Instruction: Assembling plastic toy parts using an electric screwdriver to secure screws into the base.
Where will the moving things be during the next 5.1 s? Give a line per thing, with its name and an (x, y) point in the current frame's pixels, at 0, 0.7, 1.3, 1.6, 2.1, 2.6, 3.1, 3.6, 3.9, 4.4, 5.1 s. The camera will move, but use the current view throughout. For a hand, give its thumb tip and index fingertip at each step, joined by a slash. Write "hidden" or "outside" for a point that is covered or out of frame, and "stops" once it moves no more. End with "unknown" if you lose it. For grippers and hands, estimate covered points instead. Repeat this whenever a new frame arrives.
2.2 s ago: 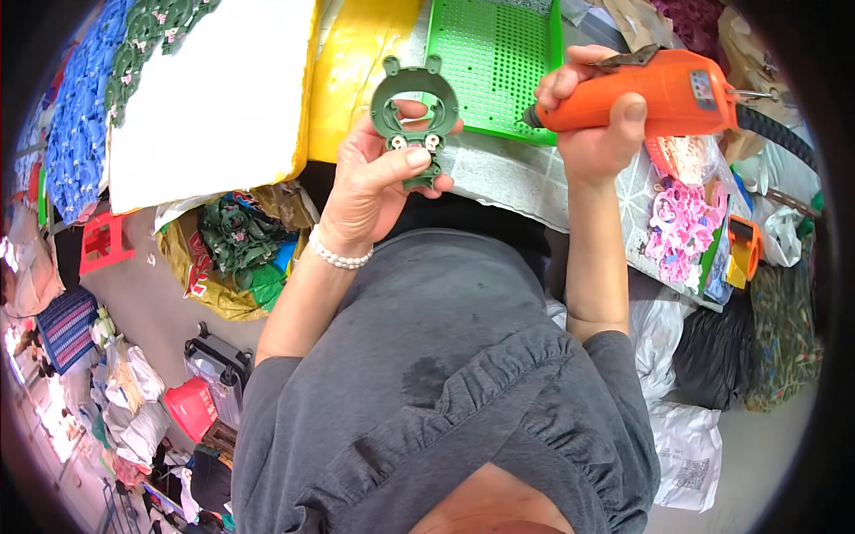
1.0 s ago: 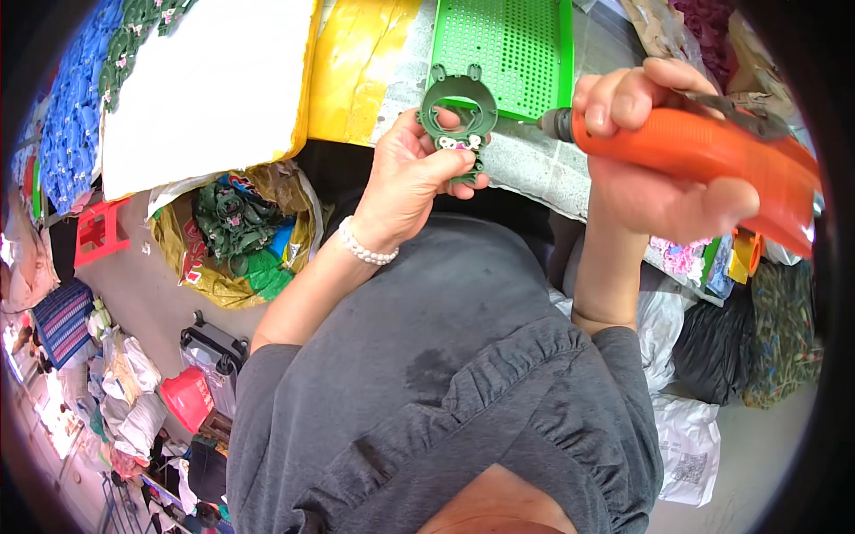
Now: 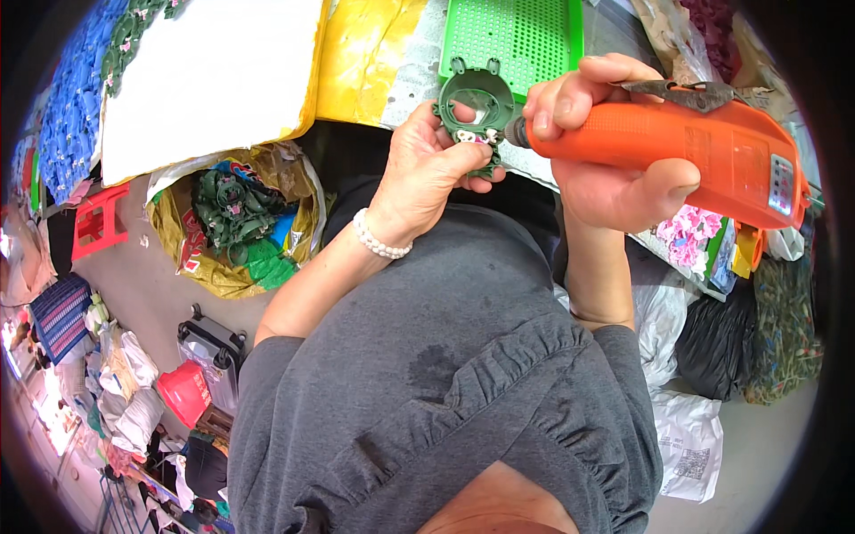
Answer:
orange electric screwdriver: (668, 144) (703, 162) (664, 75) (664, 81) (659, 85) (702, 112) (682, 150) (672, 143) (665, 164) (692, 138) (676, 118)
dark green plastic toy shell: (476, 113) (480, 117) (477, 124) (486, 124) (488, 120) (498, 116) (510, 112) (514, 111) (504, 110) (492, 104) (224, 172)
left hand: (484, 144)/(477, 114) (489, 149)/(479, 119) (484, 153)/(472, 113) (486, 151)/(475, 113) (489, 146)/(476, 110) (497, 144)/(483, 104) (512, 140)/(500, 109) (519, 139)/(506, 116) (511, 142)/(495, 124) (493, 134)/(484, 106) (246, 185)/(213, 174)
right hand: (715, 232)/(598, 58) (754, 265)/(672, 71) (680, 89)/(601, 28) (678, 96)/(599, 35) (674, 101)/(597, 39) (746, 184)/(659, 43) (738, 259)/(645, 57) (719, 242)/(612, 53) (692, 264)/(586, 86) (756, 242)/(670, 55) (736, 171)/(645, 46)

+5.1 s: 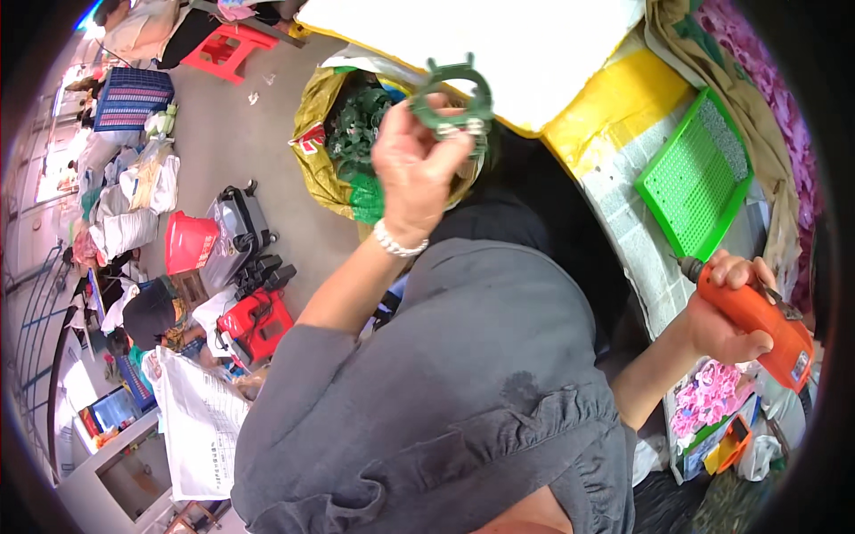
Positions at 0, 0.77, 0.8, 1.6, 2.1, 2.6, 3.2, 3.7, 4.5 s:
orange electric screwdriver: (751, 315) (743, 310) (743, 307) (743, 302) (757, 309) (769, 277) (766, 257) (766, 255) (761, 339)
dark green plastic toy shell: outside outside outside outside outside (623, 214) (643, 223) stops
left hand: (465, 136)/(441, 102) (357, 7)/outside outside outside (475, 20)/outside (620, 247)/(631, 219) (635, 257)/(645, 221) (639, 255)/(647, 220) (643, 254)/(648, 219)
right hand: (764, 367)/(762, 262) (750, 333)/(743, 257) (751, 331)/(743, 256) (748, 318)/(740, 254) (762, 327)/(754, 254) (771, 279)/(758, 226) (768, 257)/(748, 209) (769, 253)/(748, 209) (751, 421)/(776, 276)

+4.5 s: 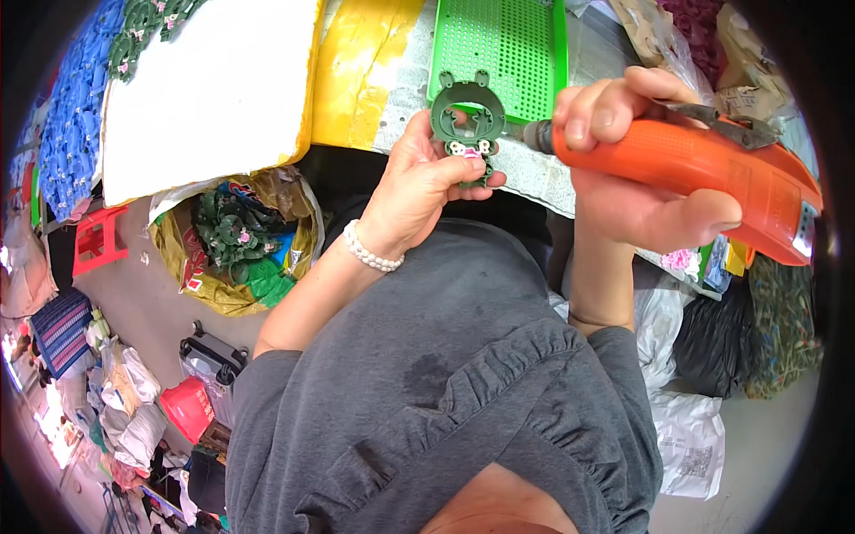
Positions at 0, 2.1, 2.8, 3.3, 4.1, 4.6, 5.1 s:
orange electric screwdriver: (688, 167) (638, 57) (635, 57) (647, 87) (669, 175) (649, 161) (643, 184)
dark green plastic toy shell: (468, 125) (467, 143) (473, 148) (476, 152) (478, 132) stops
left hand: (487, 163)/(474, 122) (482, 177)/(467, 140) (484, 181)/(468, 145) (487, 182)/(470, 147) (492, 164)/(479, 127) (498, 168)/(484, 136) (501, 168)/(482, 140)
right hand: (741, 272)/(652, 72) (670, 86)/(626, 35) (635, 45)/(603, 24) unknown

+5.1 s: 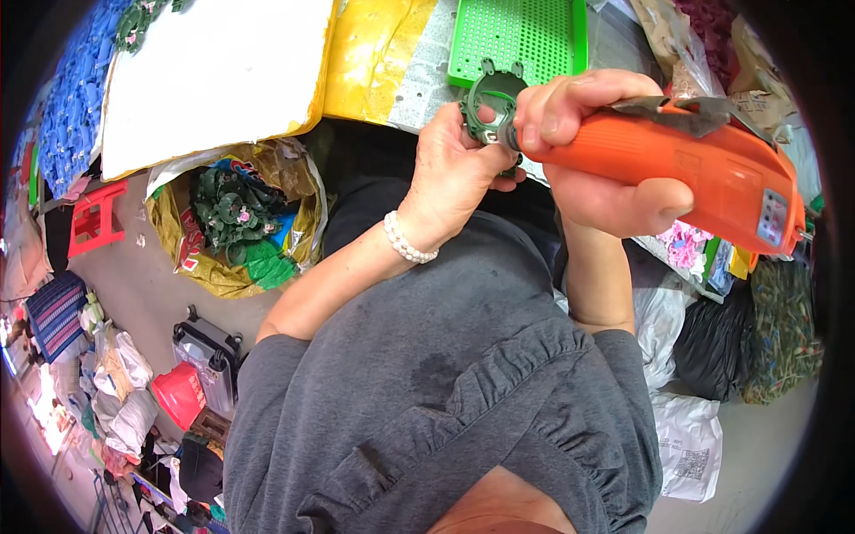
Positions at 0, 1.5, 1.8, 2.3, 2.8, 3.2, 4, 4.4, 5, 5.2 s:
orange electric screwdriver: (668, 158) (635, 13) (630, 18) (653, 40) (661, 48) (649, 40) (648, 44) (646, 42) (714, 98) (706, 129)
dark green plastic toy shell: hidden outside outside outside outside (296, 10) (472, 106) (467, 101) (484, 91) (481, 91)
left hand: (515, 148)/(496, 119) (240, 212)/(196, 227) (178, 148)/(146, 148) outside/(190, 3) outside/(199, 1) (308, 74)/(320, 37) (483, 148)/(478, 112) (480, 145)/(478, 106) (496, 132)/(492, 103) (499, 131)/(493, 103)
right hand: (704, 247)/(588, 79) outside outside (648, 20)/(615, 6) (647, 27)/(617, 4) (646, 27)/outside (663, 37)/(597, 11) (654, 30)/(595, 10) (775, 160)/(673, 25) (790, 262)/(688, 43)

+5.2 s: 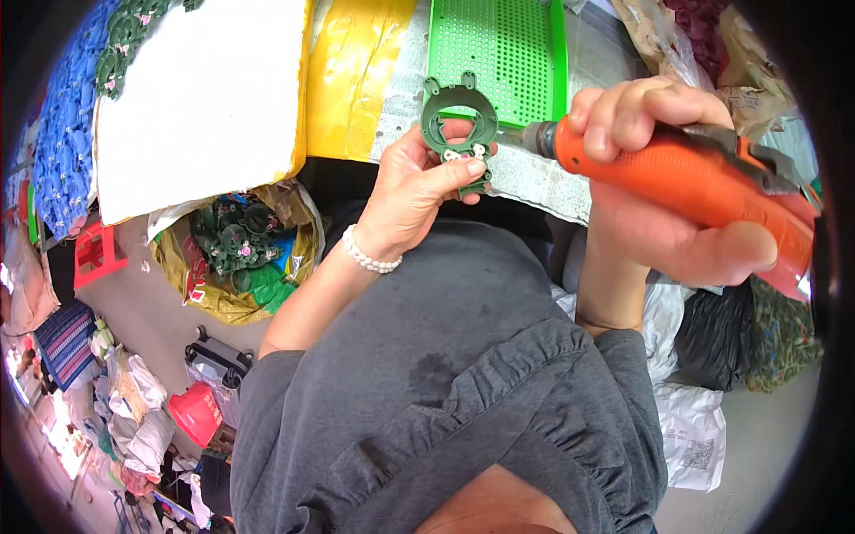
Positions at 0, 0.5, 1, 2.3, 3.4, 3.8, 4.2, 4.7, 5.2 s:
orange electric screwdriver: (688, 180) (673, 201) (658, 210) (635, 71) (656, 224) (637, 221) (642, 235) (667, 196) (643, 189)
dark green plastic toy shell: (458, 131) (462, 135) (466, 143) (486, 158) (479, 148) (479, 149) (464, 150) (234, 242) hidden
left hand: (481, 163)/(475, 130) (483, 165)/(476, 133) (484, 171)/(477, 137) (496, 193)/(492, 154) (499, 176)/(488, 147) (503, 174)/(497, 152) (487, 177)/(481, 151) (288, 220)/(259, 194) (202, 240)/(167, 254)
right hand: (769, 309)/(676, 88) (730, 283)/(617, 110) (704, 281)/(597, 135) (635, 54)/(584, 30) (712, 302)/(618, 151) (693, 278)/(591, 142) (702, 322)/(615, 169) (734, 252)/(651, 126) (678, 215)/(602, 124)

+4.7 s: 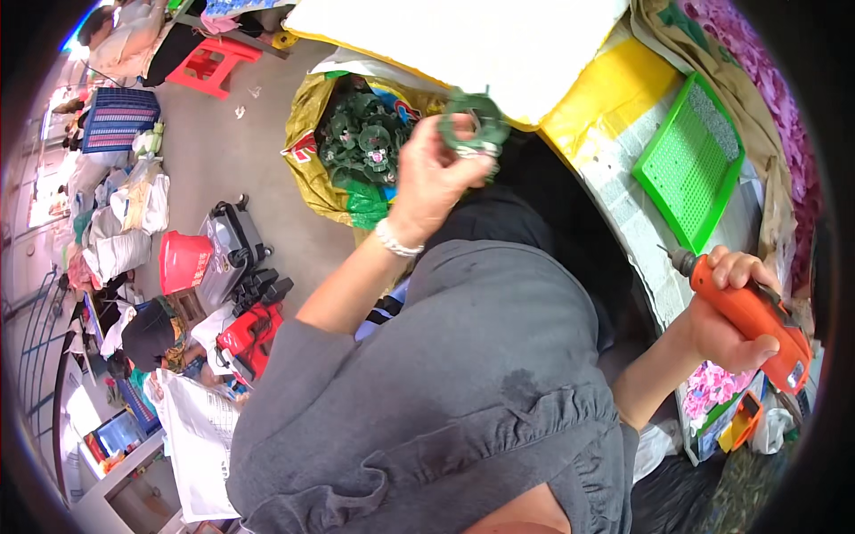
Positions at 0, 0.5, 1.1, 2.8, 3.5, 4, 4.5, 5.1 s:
orange electric screwdriver: (751, 318) (742, 306) (751, 279) (757, 256) (764, 273) (752, 318) (744, 311) (737, 323)
dark green plastic toy shell: outside outside outside (641, 200) (637, 208) stops
left hand: (487, 158)/(471, 121) (365, 116)/(322, 98) outside (626, 255)/(635, 197) (626, 246)/(630, 206) (632, 247)/(634, 213) (633, 252)/(633, 213) (634, 248)/(638, 220)
right hand: (770, 372)/(762, 271) (755, 329)/(737, 256) (766, 296)/(745, 239) (765, 260)/(743, 210) (779, 300)/(762, 225) (758, 396)/(759, 260) (750, 377)/(739, 253) (737, 389)/(733, 268)

